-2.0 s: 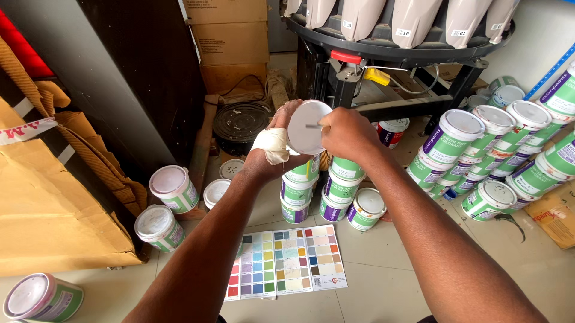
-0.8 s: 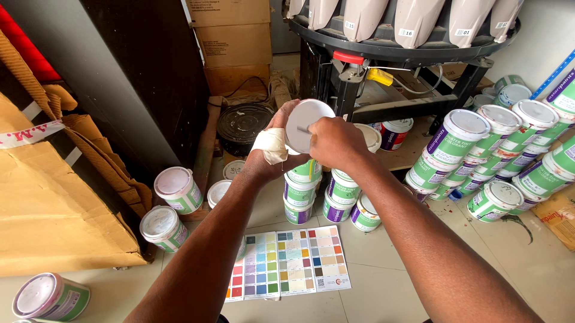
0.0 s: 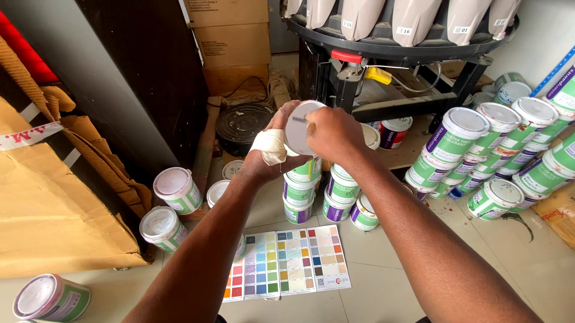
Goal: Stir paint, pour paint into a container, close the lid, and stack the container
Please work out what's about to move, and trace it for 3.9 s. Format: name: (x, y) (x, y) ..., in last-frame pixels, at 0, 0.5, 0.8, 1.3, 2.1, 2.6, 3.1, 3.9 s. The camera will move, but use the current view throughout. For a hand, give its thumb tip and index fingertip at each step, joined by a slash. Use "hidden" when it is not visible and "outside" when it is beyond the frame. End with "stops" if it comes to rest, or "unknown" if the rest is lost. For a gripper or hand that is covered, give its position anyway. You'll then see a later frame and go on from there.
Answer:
thin metal stirring rod: (303, 119) (308, 116) (309, 124) (315, 119) (322, 118) (321, 116) (319, 117) (324, 117)
right hand: (311, 130)/(309, 135) (316, 126)/(313, 129) (318, 133)/(317, 140) (324, 127)/(321, 131) (329, 128)/(325, 118) (329, 127)/(329, 117) (327, 125)/(329, 131) (332, 124)/(325, 114)

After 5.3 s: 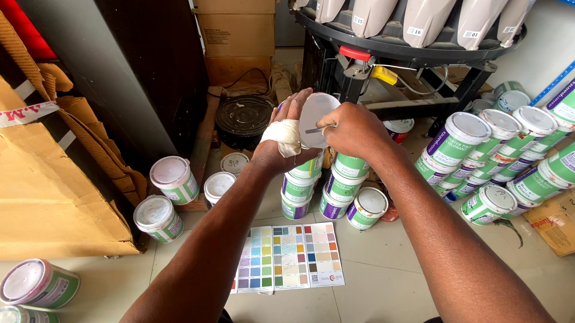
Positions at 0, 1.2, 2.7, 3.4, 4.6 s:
green and purple paint tub: (312, 121) (286, 112) (162, 179) (175, 200) (189, 198)
thin metal stirring rod: (317, 130) (309, 113) (203, 181) (219, 200) (236, 219)
left hand: (323, 149)/(312, 90) (304, 145)/(293, 87) (185, 209)/(177, 159) (192, 232)/(196, 184) (201, 223)/(218, 201)
right hand: (329, 130)/(317, 122) (322, 116)/(310, 106) (208, 184)/(202, 178) (226, 204)/(221, 196) (243, 223)/(240, 219)

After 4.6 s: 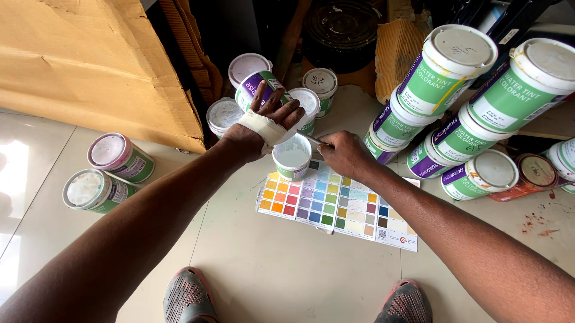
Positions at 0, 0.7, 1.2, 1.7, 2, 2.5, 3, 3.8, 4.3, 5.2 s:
thin metal stirring rod: (314, 140) (315, 145) (317, 146) (317, 147) (317, 147) (317, 148) (316, 148) (317, 147) (318, 139) (313, 154)
left hand: (274, 135)/(299, 113) (276, 139)/(304, 118) (273, 149)/(307, 122) (280, 141)/(309, 122) (282, 138)/(309, 122) (274, 153)/(306, 124) (284, 139)/(306, 124) (281, 141)/(306, 126) (273, 141)/(298, 121) (272, 145)/(302, 117)
right hand: (322, 146)/(317, 142) (327, 151)/(324, 158) (329, 152)/(327, 160) (328, 153)/(325, 156) (329, 154)/(326, 153) (329, 154)/(327, 151) (328, 154)/(326, 151) (329, 150)/(325, 153) (329, 143)/(327, 144) (331, 164)/(334, 173)

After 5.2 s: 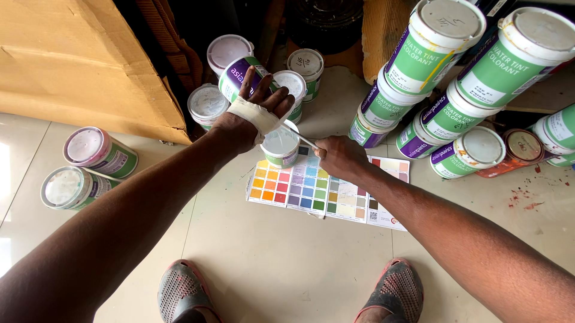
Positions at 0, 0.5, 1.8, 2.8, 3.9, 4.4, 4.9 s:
green and purple paint tub: (252, 89) (251, 89) (257, 90) (247, 93) (260, 113) (267, 117) (266, 116)
thin metal stirring rod: (302, 138) (291, 138) (306, 134) (298, 144) (308, 154) (307, 158) (304, 157)
left hand: (259, 131)/(289, 100) (261, 125)/(289, 99) (264, 130)/(294, 100) (269, 125)/(291, 103) (280, 134)/(294, 125) (285, 139)/(299, 129) (290, 144)/(306, 126)
right hand: (321, 148)/(324, 157) (302, 149)/(298, 148) (320, 143)/(319, 149) (310, 155)/(306, 148) (318, 168)/(319, 174) (318, 168)/(316, 174) (313, 162)/(313, 167)

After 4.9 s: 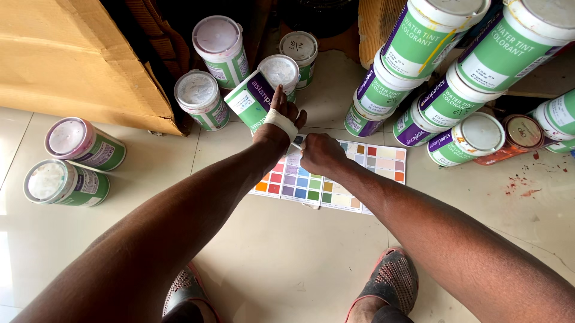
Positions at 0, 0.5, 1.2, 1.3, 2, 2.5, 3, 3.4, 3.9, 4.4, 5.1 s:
green and purple paint tub: (257, 104) (257, 104) (258, 104) (259, 104) (261, 106) (261, 108) (261, 103) (260, 97) (259, 94) (260, 92) (253, 91)
thin metal stirring rod: (297, 146) (295, 144) (293, 141) (293, 141) (293, 141) (293, 141) (293, 137) (303, 122) (303, 117) (293, 125) (282, 135)
left hand: (282, 133)/(299, 114) (285, 132)/(302, 114) (277, 130)/(299, 104) (266, 143)/(297, 100) (259, 133)/(262, 70) (269, 81)/(241, 92) (260, 76)/(249, 87) (261, 69)/(250, 82) (258, 61)/(249, 79) (257, 57)/(249, 79) (248, 54)/(241, 77)
right hand: (307, 151)/(307, 156) (304, 150)/(307, 154) (304, 154)/(307, 158) (305, 152)/(308, 158) (308, 151)/(310, 157) (309, 154)/(310, 159) (312, 154)/(310, 159) (315, 133)/(312, 134) (311, 126)/(311, 127) (302, 134)/(301, 143) (293, 147)/(289, 156)

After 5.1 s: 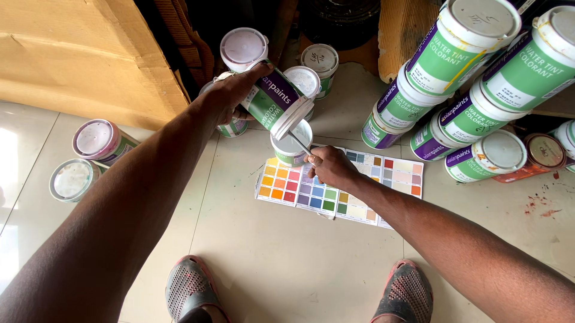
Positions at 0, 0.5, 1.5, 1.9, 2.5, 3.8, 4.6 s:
thin metal stirring rod: (301, 144) (307, 139) (309, 137) (306, 139) (309, 138) (301, 143) (313, 134)
left hand: (276, 66)/(266, 87) (274, 69)/(263, 89) (279, 70)/(267, 88) (282, 71)/(270, 88) (266, 64)/(267, 80) (275, 62)/(270, 76) (269, 65)/(267, 81)
right hand: (311, 157)/(307, 166) (321, 153)/(313, 161) (318, 147)/(321, 156) (313, 145)/(312, 157) (321, 154)/(329, 164) (312, 155)/(307, 163) (325, 146)/(320, 154)

